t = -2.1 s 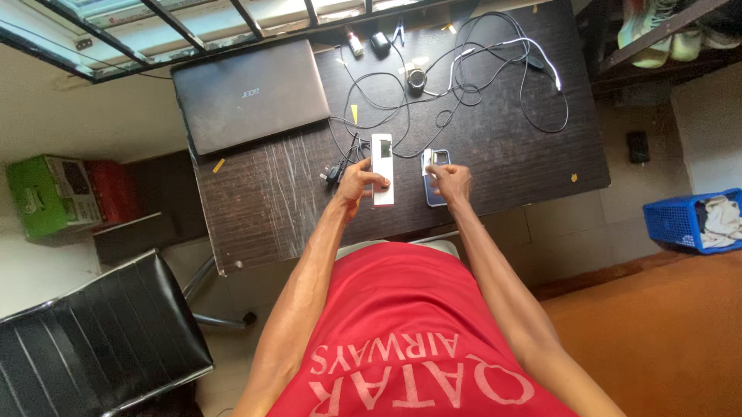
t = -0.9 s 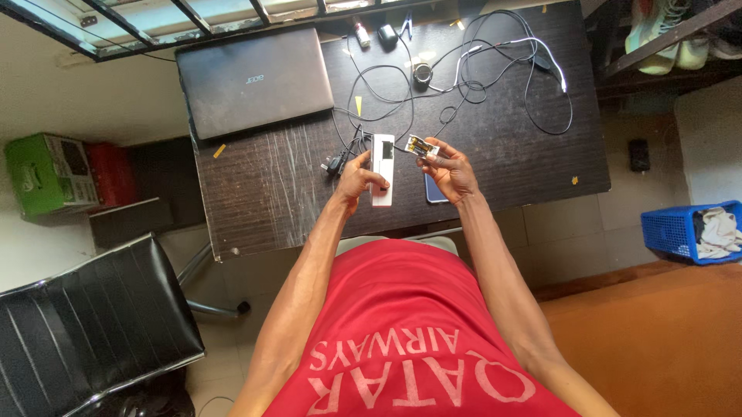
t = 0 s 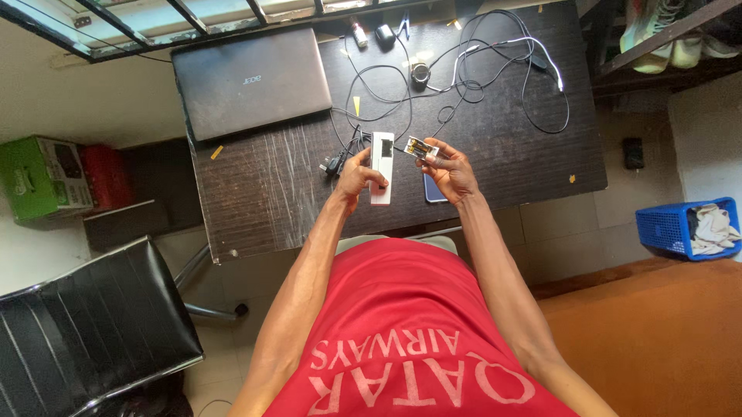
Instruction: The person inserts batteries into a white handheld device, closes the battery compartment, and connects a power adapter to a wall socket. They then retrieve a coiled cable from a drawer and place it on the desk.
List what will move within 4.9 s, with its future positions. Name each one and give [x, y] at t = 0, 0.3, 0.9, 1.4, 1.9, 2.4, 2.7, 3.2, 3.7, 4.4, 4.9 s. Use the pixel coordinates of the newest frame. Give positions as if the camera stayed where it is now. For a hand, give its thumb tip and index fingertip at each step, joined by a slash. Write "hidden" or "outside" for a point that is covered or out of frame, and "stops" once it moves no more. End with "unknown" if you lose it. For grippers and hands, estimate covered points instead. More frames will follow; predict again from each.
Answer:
white handheld device with display: [381, 168] [381, 168] [380, 165] [381, 165] [351, 181] [355, 189] [353, 187] [339, 193] stops
white battery holder: [421, 148] [419, 148] [415, 142] [416, 140] [396, 152] [401, 159] [401, 158] [384, 151] [387, 159] [379, 156] [380, 161]
left hand: [382, 183]/[382, 148] [382, 182]/[382, 149] [383, 178]/[378, 147] [384, 179]/[377, 146] [351, 205]/[331, 163] [350, 212]/[339, 172] [365, 196]/[346, 165] [369, 137]/[386, 146] [382, 139]/[397, 147] [371, 134]/[393, 147] [373, 140]/[392, 151]
right hand: [428, 157]/[426, 142] [429, 154]/[424, 140] [427, 149]/[426, 138] [428, 149]/[427, 137] [408, 162]/[404, 149] [411, 168]/[406, 156] [413, 168]/[407, 153] [391, 169]/[389, 151] [397, 161]/[395, 137] [373, 177]/[388, 142] [378, 185]/[390, 151]

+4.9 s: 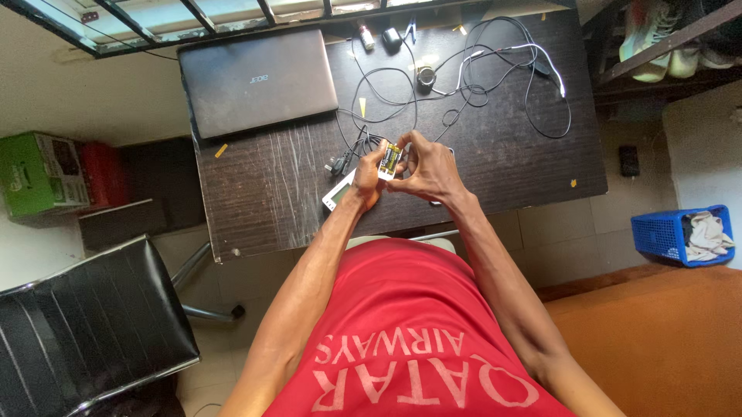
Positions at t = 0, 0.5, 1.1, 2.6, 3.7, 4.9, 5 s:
white battery holder: [390, 161] [397, 166] [396, 164] [397, 165] [397, 168] [407, 163] [407, 162]
left hand: [382, 140]/[401, 151] [390, 143]/[406, 156] [383, 140]/[405, 163] [383, 132]/[404, 164] [378, 134]/[416, 159] [403, 146]/[415, 160] [403, 145]/[416, 160]
right hand: [388, 184]/[400, 151] [395, 190]/[407, 155] [394, 183]/[404, 157] [396, 160]/[404, 147] [440, 174]/[446, 165] [446, 131]/[447, 122] [436, 135]/[436, 126]

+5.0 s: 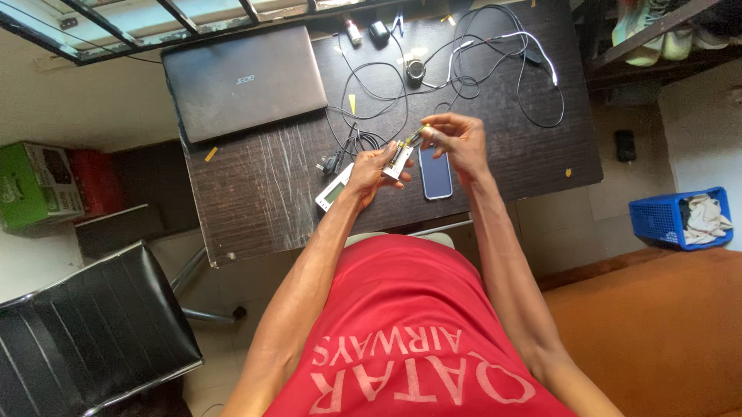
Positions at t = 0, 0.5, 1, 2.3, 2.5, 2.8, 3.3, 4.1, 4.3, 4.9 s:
white battery holder: [398, 160] [396, 155] [396, 153] [386, 150] [388, 146] [396, 149] [397, 150] [373, 155] [366, 157] [369, 161]
black and gold battery: [417, 136] [406, 143] [400, 141] hidden hidden hidden hidden hidden hidden hidden
left hand: [393, 143]/[407, 157] [389, 139]/[406, 148] [398, 144]/[407, 147] [396, 151]/[401, 143] [394, 146]/[400, 142] [393, 161]/[411, 143] [388, 144]/[407, 139] [361, 163]/[362, 162] [357, 163]/[359, 160] [366, 147]/[377, 158]
right hand: [425, 131]/[425, 123] [408, 137]/[413, 129] [402, 142]/[405, 137] [393, 139]/[386, 134] [405, 127]/[388, 130] [410, 136]/[399, 131] [403, 147]/[401, 131] [371, 163]/[373, 151] [361, 163]/[365, 151] [367, 159]/[368, 138]

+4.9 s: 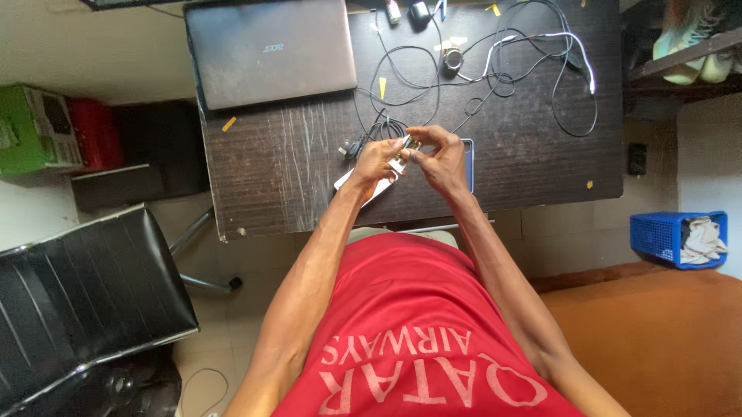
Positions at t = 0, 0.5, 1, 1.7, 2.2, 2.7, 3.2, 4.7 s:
left hand: [401, 139]/[410, 151] [412, 137]/[426, 149] [410, 139]/[416, 156] [408, 137]/[427, 152] [407, 135]/[423, 157] [405, 136]/[422, 151] [399, 130]/[415, 152] [391, 115]/[421, 148]
right hand: [404, 153]/[408, 131] [419, 143]/[426, 139] [416, 151]/[425, 143] [412, 165]/[419, 143] [404, 167]/[411, 146] [401, 168]/[412, 148] [406, 164]/[415, 146] [445, 129]/[449, 120]

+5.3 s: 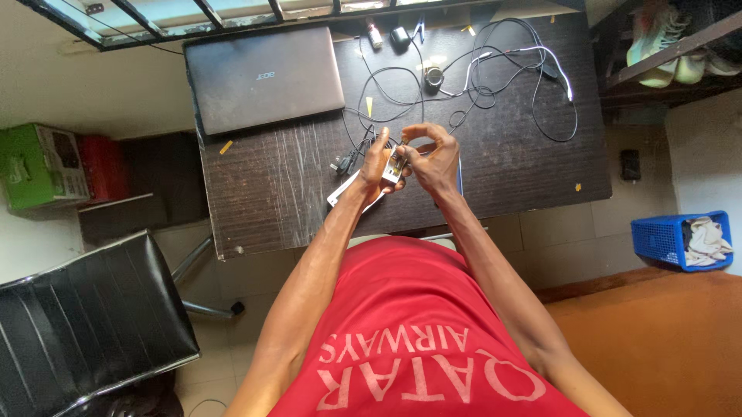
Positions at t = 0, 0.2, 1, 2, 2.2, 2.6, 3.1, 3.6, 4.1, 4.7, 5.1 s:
white battery holder: [394, 167] [393, 166] [390, 161] [402, 143] [402, 141] [407, 142] [412, 140] [412, 146] [410, 144] [404, 149] [397, 154]
left hand: [382, 126]/[405, 162] [380, 127]/[404, 163] [385, 128]/[406, 149] [406, 142]/[407, 145] [407, 140]/[409, 142] [396, 143]/[411, 141] [411, 148]/[419, 139] [410, 150]/[417, 146] [406, 151]/[413, 142] [399, 157]/[404, 145] [395, 161]/[399, 149]
right hand: [400, 147]/[403, 135] [396, 152]/[397, 141] [395, 150]/[398, 129] [417, 135]/[409, 138] [419, 132]/[411, 136] [419, 140]/[412, 134] [423, 141]/[416, 134] [417, 142]/[418, 136] [405, 149]/[410, 136] [404, 155]/[404, 143] [395, 159]/[398, 147]

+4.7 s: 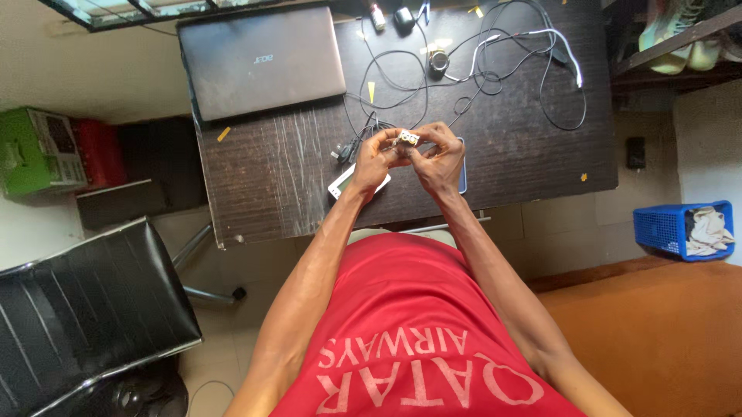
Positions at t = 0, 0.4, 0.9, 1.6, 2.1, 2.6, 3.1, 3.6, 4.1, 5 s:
white handheld device with display: [352, 182] [352, 182] [366, 175] [386, 157] [384, 144] [387, 139] [383, 142] [388, 147] [400, 154] [399, 159]
white battery holder: [407, 139] [400, 144] [424, 154] [425, 145] [420, 126] [417, 130] [415, 131] [418, 139] [419, 140] hidden
left hand: [402, 147]/[407, 134] [397, 151]/[402, 139] [383, 188]/[360, 154] [387, 163]/[390, 154] [384, 153]/[381, 126] [389, 153]/[372, 118] [390, 154]/[367, 121] [399, 160]/[369, 127] [403, 167]/[388, 133] [405, 146]/[397, 142]
right hand: [407, 146]/[407, 132] [397, 149]/[401, 137] [422, 153]/[419, 153] [429, 155]/[426, 141] [434, 139]/[426, 117] [424, 144]/[423, 123] [423, 143]/[423, 123] [423, 141]/[427, 130] [427, 136]/[434, 122] [417, 140]/[416, 124]

